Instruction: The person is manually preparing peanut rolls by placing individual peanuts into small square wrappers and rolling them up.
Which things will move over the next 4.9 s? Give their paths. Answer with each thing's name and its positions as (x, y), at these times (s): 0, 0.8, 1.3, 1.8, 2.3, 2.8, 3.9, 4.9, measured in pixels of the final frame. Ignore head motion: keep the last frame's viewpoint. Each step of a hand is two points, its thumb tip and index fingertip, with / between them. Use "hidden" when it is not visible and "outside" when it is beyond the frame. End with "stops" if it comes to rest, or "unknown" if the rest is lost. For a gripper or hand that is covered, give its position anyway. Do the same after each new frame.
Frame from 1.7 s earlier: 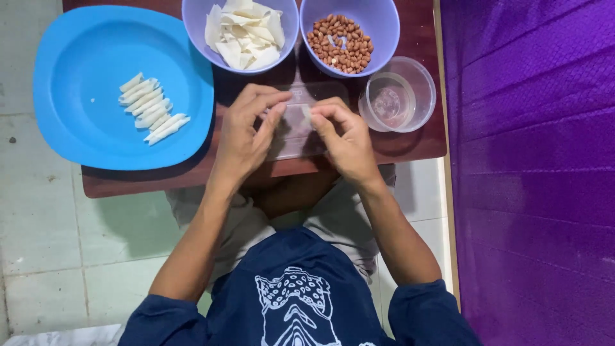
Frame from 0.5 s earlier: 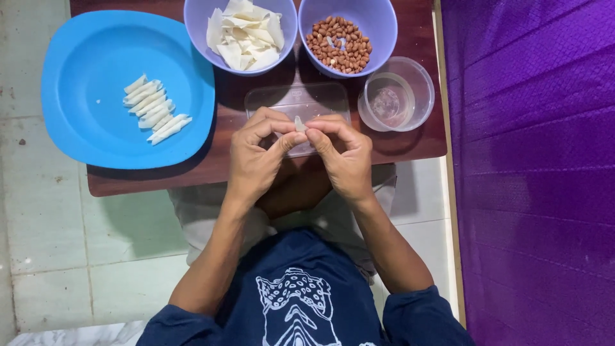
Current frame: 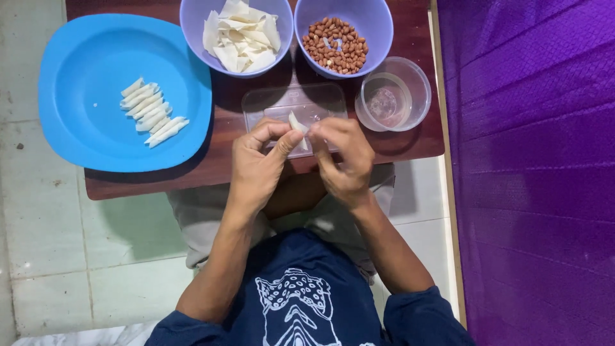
white rolled wrapper: (298, 128) (304, 139) (301, 137) (299, 150) (295, 153) (291, 155) (73, 94) (107, 83)
left hand: (302, 133)/(302, 136) (309, 143)/(311, 146) (312, 145)/(307, 141) (316, 159)/(301, 144) (310, 164)/(306, 152) (300, 161)/(297, 151) (59, 95)/(56, 83) (102, 88)/(99, 83)
right hand: (309, 133)/(309, 126) (322, 142)/(313, 139) (316, 148)/(307, 137) (312, 158)/(302, 149) (310, 160)/(303, 157) (302, 159)/(299, 155) (99, 88)/(92, 86) (117, 72)/(120, 74)

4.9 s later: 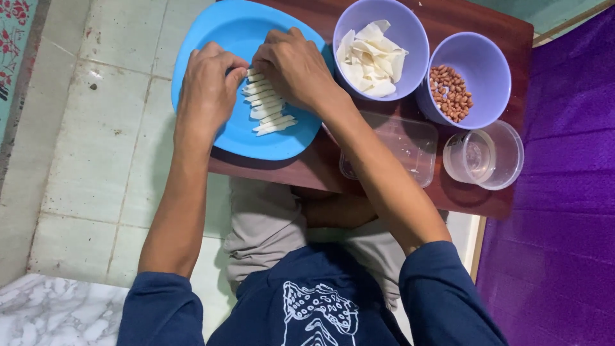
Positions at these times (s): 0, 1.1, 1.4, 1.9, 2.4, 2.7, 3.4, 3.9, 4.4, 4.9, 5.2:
white square wrapper: hidden hidden hidden hidden (392, 59) (408, 89) (411, 87) (397, 141) (393, 171) (395, 174) (399, 180)
white square wrapper: hidden hidden hidden hidden hidden hidden (357, 69) (379, 87) stops
left hand: (242, 72)/(242, 67) (243, 72)/(244, 69) (241, 70)/(242, 62) (280, 79)/(286, 62) (361, 90)/(373, 77) (383, 104)/(389, 78) (383, 72)/(381, 73) (402, 137)/(406, 135) (402, 164)/(398, 163) (401, 166)/(401, 155) (406, 173)/(415, 170)
right hand: (262, 63)/(262, 65) (261, 65)/(260, 65) (262, 60)/(261, 62) (338, 103)/(329, 86) (390, 69)/(390, 61) (427, 88)/(422, 84) (436, 81)/(428, 78) (416, 150)/(412, 138) (398, 173)/(407, 164) (398, 176)/(409, 160) (403, 175)/(418, 155)

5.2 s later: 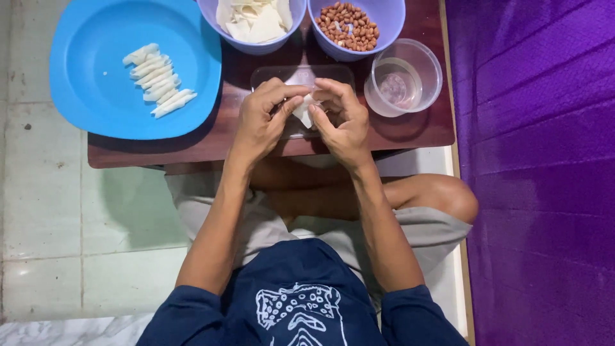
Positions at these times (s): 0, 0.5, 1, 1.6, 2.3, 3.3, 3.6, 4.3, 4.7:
white square wrapper: (305, 111) (308, 102) (311, 98) (309, 95) (304, 101) (311, 96) (308, 100) stops
left hand: (302, 98)/(311, 92) (307, 98)/(301, 70) (312, 113)/(307, 78) (296, 83)/(301, 55) (297, 84)/(300, 58) (310, 98)/(302, 65) (299, 91)/(300, 67) (299, 95)/(295, 65) (286, 82)/(287, 61)
right hand: (314, 107)/(318, 80) (321, 101)/(328, 79) (325, 97)/(328, 87) (315, 103)/(327, 79) (314, 98)/(318, 84) (320, 99)/(324, 85) (322, 99)/(322, 87) (318, 102)/(322, 89) (322, 93)/(322, 77)

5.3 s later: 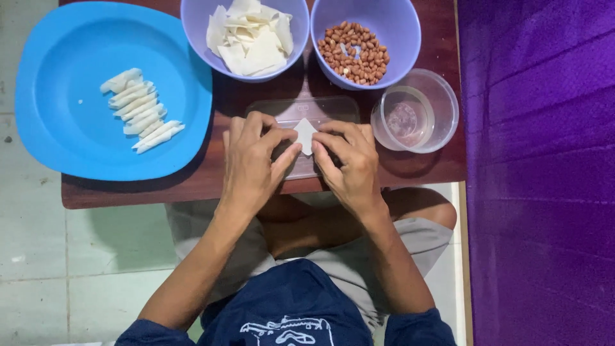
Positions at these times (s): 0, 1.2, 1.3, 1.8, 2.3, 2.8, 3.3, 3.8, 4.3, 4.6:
left hand: (301, 143)/(293, 138) (293, 134)/(294, 132) (293, 137)/(292, 133) (334, 87)/(345, 56) (333, 80)/(338, 71) (336, 82)/(341, 78) (337, 84)/(342, 75) (303, 148)/(308, 145) (307, 157)/(302, 157) (305, 157)/(302, 157)
right hand: (313, 143)/(310, 138) (317, 141)/(314, 132) (314, 143)/(315, 139) (362, 81)/(348, 37) (379, 48)/(359, 31) (362, 80)/(363, 72) (377, 57)/(371, 52) (338, 144)/(324, 144) (311, 155)/(309, 128) (311, 163)/(310, 131)

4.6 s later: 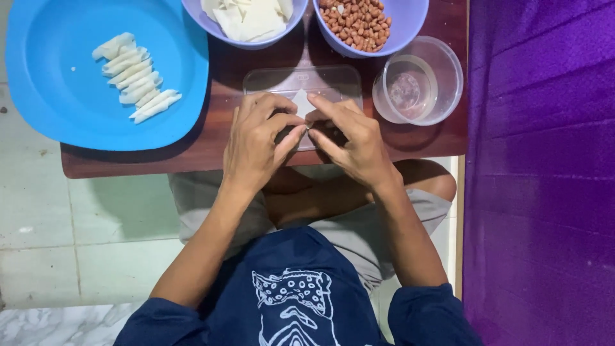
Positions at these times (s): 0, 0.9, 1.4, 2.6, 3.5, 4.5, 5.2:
left hand: (304, 125)/(301, 125) (307, 122)/(303, 125) (307, 121)/(300, 125) (303, 122)/(302, 119) (306, 118)/(302, 117) (302, 120)/(299, 119) (303, 116)/(301, 112)
right hand: (311, 131)/(309, 96) (313, 124)/(312, 103) (313, 127)/(309, 124) (312, 121)/(309, 118) (310, 117)/(309, 115) (309, 118)/(309, 119) (310, 115)/(307, 114)

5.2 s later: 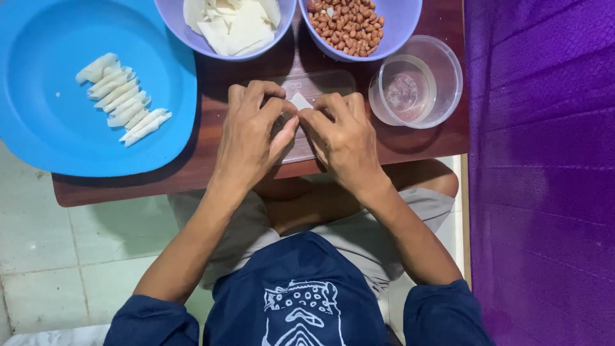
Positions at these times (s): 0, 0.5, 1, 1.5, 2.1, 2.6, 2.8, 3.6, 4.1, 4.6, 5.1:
white square wrapper: (300, 104) (299, 105) (298, 103) (292, 102) (321, 122) (307, 112) (300, 110) (291, 118) (294, 144) (294, 133) (292, 136)
left hand: (296, 120)/(294, 116) (296, 121)/(291, 121) (295, 117)/(291, 115) (280, 100)/(286, 91) (314, 128)/(318, 105) (302, 122)/(303, 113) (303, 122)/(299, 116) (306, 125)/(289, 120) (310, 159)/(287, 132) (293, 140)/(290, 128) (294, 146)/(289, 127)
right hand: (303, 118)/(299, 118) (303, 118)/(300, 119) (300, 114)/(300, 113) (295, 105)/(296, 106) (318, 119)/(303, 122) (323, 105)/(306, 104) (310, 118)/(305, 108) (306, 126)/(294, 117) (302, 141)/(290, 137) (299, 138)/(293, 133) (299, 138)/(294, 134)

